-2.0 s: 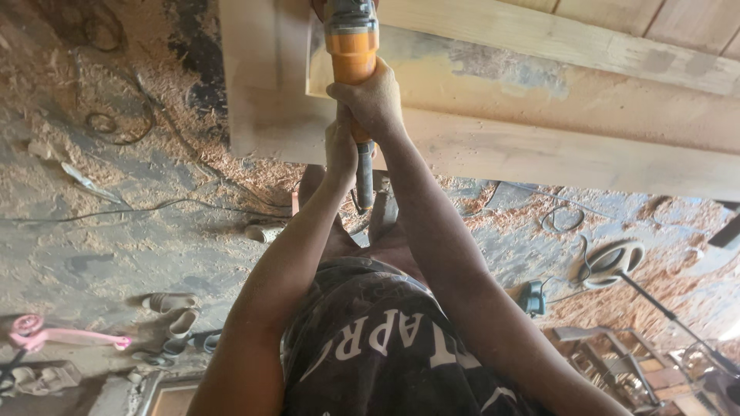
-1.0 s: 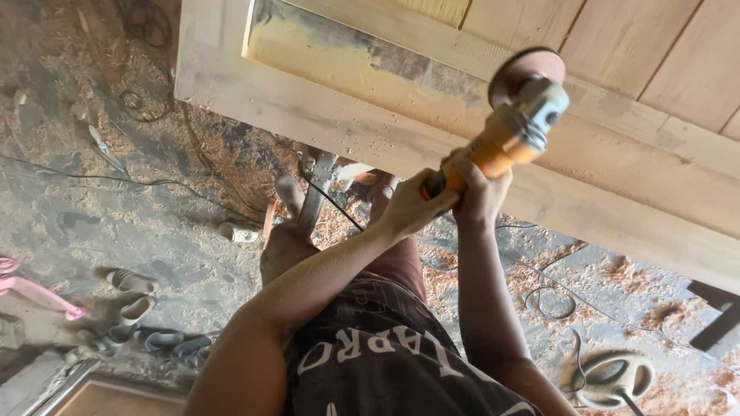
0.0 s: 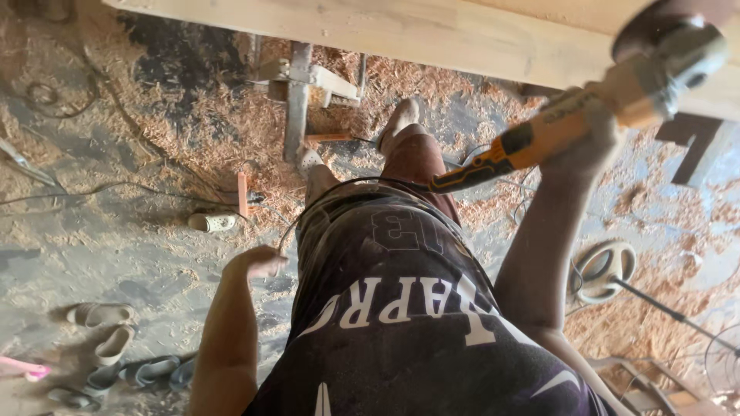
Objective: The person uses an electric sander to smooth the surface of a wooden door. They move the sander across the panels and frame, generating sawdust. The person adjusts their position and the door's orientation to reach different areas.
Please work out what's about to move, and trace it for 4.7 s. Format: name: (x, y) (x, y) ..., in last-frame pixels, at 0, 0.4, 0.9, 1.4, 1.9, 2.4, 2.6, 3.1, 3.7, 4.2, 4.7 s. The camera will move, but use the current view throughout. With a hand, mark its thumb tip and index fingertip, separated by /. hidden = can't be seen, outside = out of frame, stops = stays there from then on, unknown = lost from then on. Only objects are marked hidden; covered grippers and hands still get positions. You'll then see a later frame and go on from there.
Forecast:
orange electric disc sander: (595, 113) (557, 18) outside outside outside outside outside outside outside outside outside
left hand: (284, 260)/(284, 261) (452, 94)/(443, 89) outside/(568, 7) outside/(609, 8) outside outside outside outside outside/(618, 31) outside/(595, 10) outside
right hand: (593, 101)/(591, 81) (537, 16)/(542, 1) outside outside outside outside outside outside outside outside outside

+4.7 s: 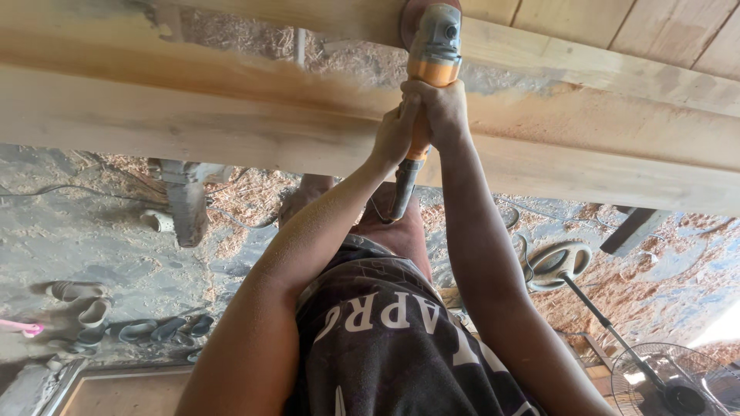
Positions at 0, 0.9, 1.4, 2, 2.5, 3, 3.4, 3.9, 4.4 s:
orange electric disc sander: (430, 83) (346, 78) (427, 77) (342, 59) (341, 74) (494, 99) (575, 104) (496, 78) (449, 88)
left hand: (413, 96)/(427, 117) (336, 96)/(359, 105) (409, 84)/(422, 114) (319, 73)/(354, 98) (321, 92)/(349, 99) (475, 109)/(482, 129) (564, 112)/(546, 141) (477, 86)/(486, 107) (425, 105)/(443, 113)
right hand: (408, 84)/(410, 83) (323, 89)/(334, 85) (406, 75)/(405, 73) (315, 62)/(321, 60) (319, 82)/(331, 81) (480, 102)/(482, 98) (566, 101)/(563, 95) (481, 76)/(484, 74) (437, 96)/(443, 93)

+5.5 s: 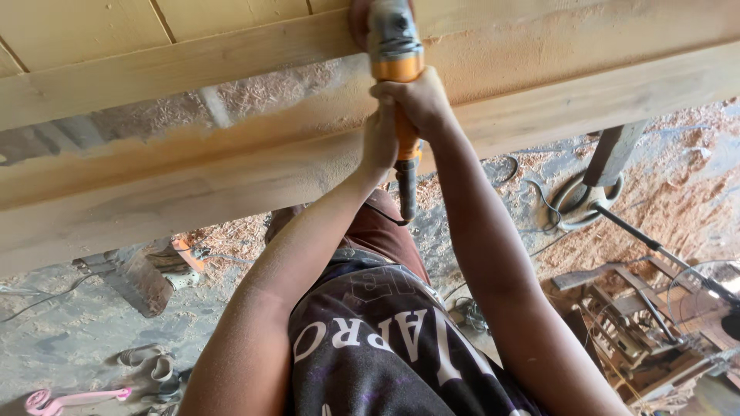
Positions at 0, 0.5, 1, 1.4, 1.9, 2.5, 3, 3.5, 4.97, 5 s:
orange electric disc sander: (399, 79) (436, 82) (339, 102) (246, 126) (118, 151) (258, 122) (459, 66) (570, 52) (519, 48) (531, 47)
left hand: (385, 98)/(409, 115) (427, 96)/(438, 108) (334, 117)/(357, 124) (244, 140)/(279, 144) (107, 169)/(169, 163) (251, 139)/(293, 141) (443, 91)/(460, 95) (560, 64)/(553, 85) (497, 73)/(513, 75) (508, 69)/(525, 75)
right hand: (378, 91)/(384, 88) (418, 90)/(418, 84) (315, 116)/(317, 111) (215, 144)/(220, 139) (87, 171)/(99, 162) (229, 143)/(242, 137) (447, 83)/(450, 76) (558, 58)/(553, 53) (517, 67)/(519, 60) (528, 65)/(530, 57)

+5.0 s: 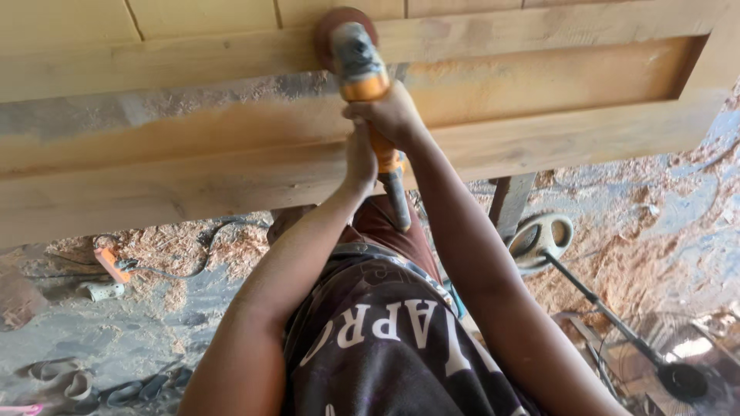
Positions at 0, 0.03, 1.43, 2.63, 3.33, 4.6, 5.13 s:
orange electric disc sander: (369, 97) (381, 98) (328, 82) (490, 86) (444, 99) (329, 117) (325, 104)
left hand: (355, 118)/(383, 122) (366, 116)/(395, 123) (315, 102)/(350, 116) (476, 100)/(484, 123) (433, 112)/(442, 131) (315, 132)/(347, 141) (308, 123)/(342, 125)
right hand: (352, 115)/(359, 108) (364, 113)/(371, 107) (303, 92)/(309, 88) (475, 93)/(475, 88) (426, 106)/(426, 101) (304, 131)/(310, 122) (302, 121)/(311, 112)

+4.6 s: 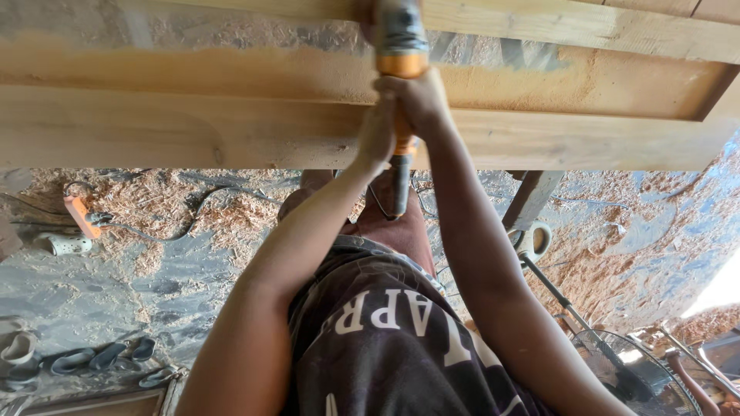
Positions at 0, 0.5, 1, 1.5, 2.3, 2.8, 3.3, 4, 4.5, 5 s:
orange electric disc sander: (402, 76) (398, 63) (624, 79) (536, 59) (431, 54) (624, 78) (695, 85) (587, 76) (586, 69) outside
left hand: (383, 90)/(406, 107) (373, 80)/(399, 90) (612, 88)/(593, 119) (522, 73)/(521, 91) (410, 77)/(424, 83) (606, 92)/(598, 108) (682, 93)/(658, 115) (563, 92)/(566, 113) (563, 87)/(566, 98) (724, 100)/(697, 122)
right hand: (379, 86)/(384, 78) (379, 75)/(386, 68) (616, 79)/(612, 73) (520, 63)/(517, 60) (428, 69)/(433, 63) (622, 86)/(620, 82) (692, 84)/(689, 78) (582, 81)/(580, 78) (586, 81)/(580, 79) outside/(735, 91)

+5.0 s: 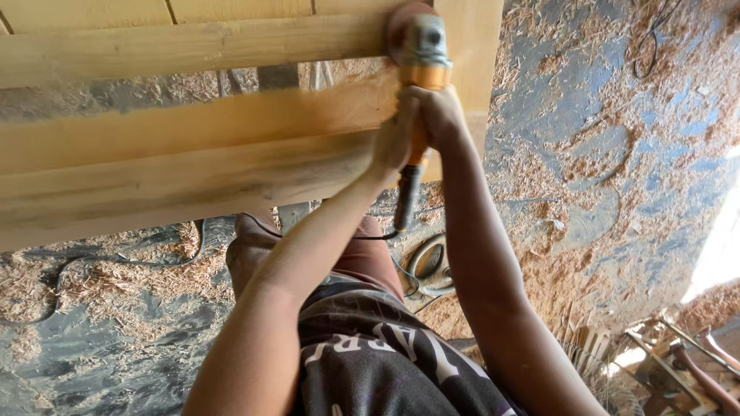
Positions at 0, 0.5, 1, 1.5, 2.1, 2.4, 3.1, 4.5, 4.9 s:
orange electric disc sander: (423, 88) (391, 85) (288, 81) (253, 94) (409, 83) (451, 80) (432, 84) (436, 98) (336, 88)
left hand: (409, 101)/(422, 126) (380, 100)/(400, 120) (272, 97)/(313, 119) (239, 114)/(286, 113) (397, 95)/(417, 122) (442, 87)/(442, 118) (421, 95)/(431, 129) (425, 103)/(431, 125) (315, 108)/(346, 109)
right hand: (405, 93)/(404, 90) (372, 93)/(374, 91) (257, 89)/(264, 85) (229, 115)/(246, 112) (393, 87)/(391, 88) (436, 77)/(434, 72) (418, 89)/(419, 87) (418, 96)/(419, 95) (323, 98)/(331, 97)

